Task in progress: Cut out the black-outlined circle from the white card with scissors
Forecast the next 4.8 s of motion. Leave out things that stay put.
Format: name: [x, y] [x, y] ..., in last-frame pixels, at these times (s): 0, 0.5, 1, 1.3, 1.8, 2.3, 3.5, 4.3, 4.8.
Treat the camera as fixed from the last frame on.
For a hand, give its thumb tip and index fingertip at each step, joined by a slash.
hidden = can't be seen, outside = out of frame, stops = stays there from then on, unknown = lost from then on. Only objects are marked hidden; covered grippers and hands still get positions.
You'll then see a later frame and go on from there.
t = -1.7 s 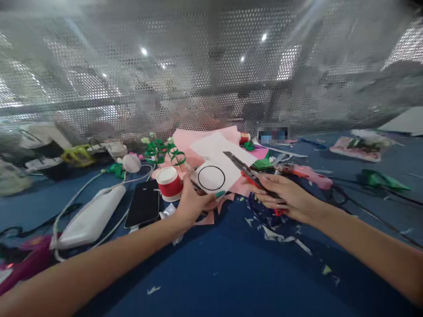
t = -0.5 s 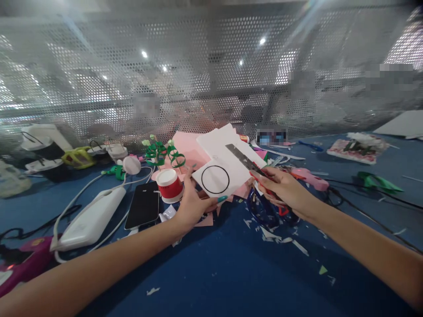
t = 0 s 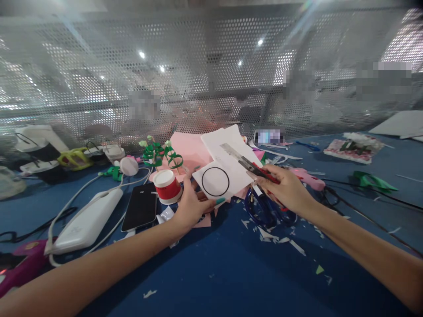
red utility knife: [259, 173] [256, 173] [253, 178] [257, 176] [257, 176] [256, 175] [252, 177] [249, 179] [248, 177]
left hand: [219, 200]/[199, 169] [223, 203]/[201, 171] [221, 200]/[199, 170] [221, 200]/[200, 170] [220, 200]/[208, 184] [218, 201]/[208, 189] [218, 202]/[213, 187] [218, 186]/[215, 180] [220, 187]/[218, 183]
right hand: [255, 177]/[259, 181] [255, 180]/[270, 190] [252, 184]/[250, 179] [254, 182]/[261, 184] [255, 182]/[260, 183] [258, 180]/[262, 180] [253, 185]/[253, 180] [254, 189]/[255, 185] [256, 187]/[256, 182]

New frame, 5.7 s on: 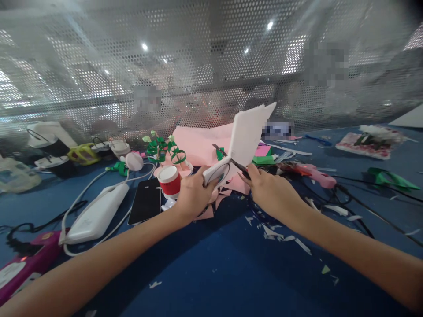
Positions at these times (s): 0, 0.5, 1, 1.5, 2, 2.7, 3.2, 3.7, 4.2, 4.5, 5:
white card with black circle: [217, 172] [213, 174] [213, 173] [212, 173] [214, 173] [212, 172] [210, 170] [213, 172] [217, 174] [208, 170] [205, 169]
red utility knife: [244, 171] [241, 175] [243, 175] [240, 175] [238, 174] [236, 177] [236, 177] [235, 179] [235, 181] [235, 180] [241, 180]
left hand: [217, 179]/[214, 173] [212, 179]/[202, 187] [213, 179]/[201, 190] [213, 180]/[209, 183] [212, 180]/[209, 182] [210, 177]/[202, 186] [209, 176]/[204, 180] [212, 178]/[205, 184] [213, 181]/[210, 184] [210, 175]/[206, 170] [207, 172]/[202, 163]
right hand: [249, 179]/[249, 175] [250, 185]/[247, 175] [257, 188]/[248, 174] [254, 188]/[245, 177] [248, 184]/[243, 179] [249, 186]/[244, 179] [250, 191]/[243, 182] [250, 193]/[242, 186] [246, 191]/[241, 187] [245, 191]/[243, 185] [249, 188]/[247, 172]

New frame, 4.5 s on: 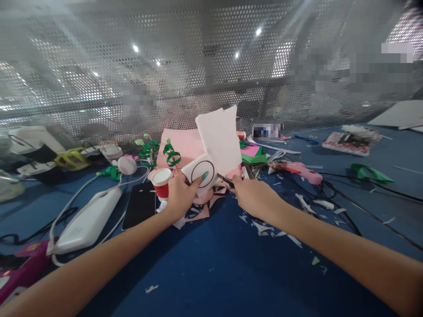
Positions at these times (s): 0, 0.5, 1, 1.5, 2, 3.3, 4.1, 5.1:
white card with black circle: [202, 173] [199, 171] [205, 176] [207, 176] [210, 176] [218, 199] [220, 202] [210, 177]
red utility knife: [229, 181] [234, 181] [231, 182] [229, 183] [229, 186] [254, 170] [216, 114] [258, 217]
plain white card offcut: hidden hidden hidden hidden [255, 144] hidden [195, 128] [214, 146]
left hand: [203, 177]/[200, 172] [200, 174]/[195, 165] [206, 181]/[204, 173] [207, 180]/[202, 176] [209, 182]/[204, 185] [214, 204]/[217, 200] [214, 212]/[214, 203] [210, 181]/[206, 171]
right hand: [238, 191]/[236, 186] [242, 188]/[240, 172] [246, 192]/[237, 182] [242, 194]/[236, 191] [237, 194]/[236, 188] [268, 178]/[267, 179] [208, 119]/[212, 118] [232, 190]/[249, 212]

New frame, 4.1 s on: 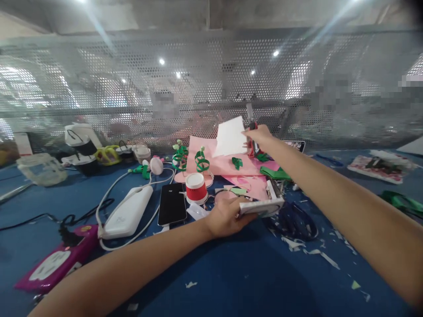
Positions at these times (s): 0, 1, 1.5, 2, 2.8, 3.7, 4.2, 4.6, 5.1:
white card with black circle: [262, 207] [247, 183] [249, 185] [251, 188] [251, 189] [246, 186] [249, 190] stops
red utility knife: [252, 126] [304, 225] [301, 226] [303, 228] [305, 233] [304, 236] [308, 237] [312, 236] [307, 235]
plain white card offcut: [231, 137] [248, 155] stops
left hand: [256, 215]/[254, 207] [249, 187]/[242, 177] [252, 192]/[247, 179] [251, 194]/[248, 181] [253, 196]/[251, 186] [246, 192]/[245, 179] [249, 196]/[247, 187] [253, 199]/[251, 191] [257, 198]/[254, 191]
right hand: [245, 130]/[247, 129] [273, 197]/[296, 218] [271, 197]/[293, 217] [271, 197]/[292, 217] [271, 198]/[294, 221] [270, 200]/[292, 224] [272, 201]/[297, 224] [273, 200]/[299, 224] [271, 199]/[295, 223]

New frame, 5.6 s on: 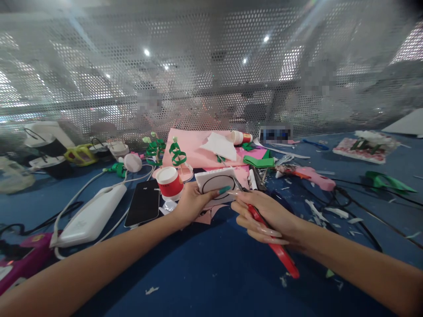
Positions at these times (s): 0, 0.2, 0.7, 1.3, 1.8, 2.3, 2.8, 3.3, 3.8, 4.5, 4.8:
red utility knife: [266, 231] [266, 229] [266, 231] [263, 231] [271, 237] [275, 238] [273, 229] [277, 234] [281, 237] [272, 229] [276, 234]
right hand: [233, 194]/[253, 217] [234, 193]/[253, 217] [232, 193]/[251, 217] [232, 192]/[249, 218] [235, 196]/[255, 222] [236, 195]/[260, 223] [236, 191]/[257, 216] [238, 195]/[261, 220] [240, 196]/[264, 221] [235, 190]/[255, 213] [237, 194]/[259, 217]

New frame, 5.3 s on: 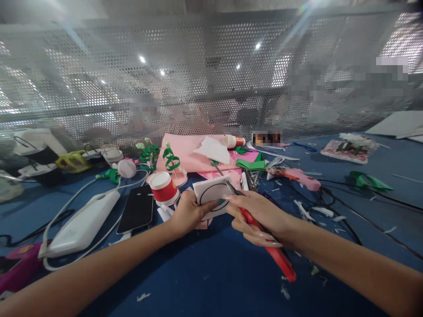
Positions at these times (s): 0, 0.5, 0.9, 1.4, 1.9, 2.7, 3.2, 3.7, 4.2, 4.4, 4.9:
red utility knife: [262, 236] [263, 238] [262, 236] [261, 237] [264, 238] [256, 224] [256, 227] [256, 226] [256, 232] [256, 234] [249, 222]
left hand: [220, 201]/[220, 192] [220, 202]/[222, 192] [220, 201]/[221, 190] [219, 204]/[222, 187] [219, 206]/[223, 190] [214, 192]/[209, 181] [215, 196]/[216, 185] [215, 194]/[215, 184] [216, 199]/[218, 189] [216, 200]/[219, 189] [214, 194]/[213, 185]
right hand: [225, 196]/[244, 219] [225, 197]/[243, 219] [225, 196]/[243, 219] [225, 197]/[242, 219] [225, 198]/[245, 222] [226, 195]/[241, 212] [226, 196]/[239, 211] [225, 194]/[239, 211] [225, 198]/[239, 216] [223, 198]/[238, 216] [228, 192]/[230, 211]

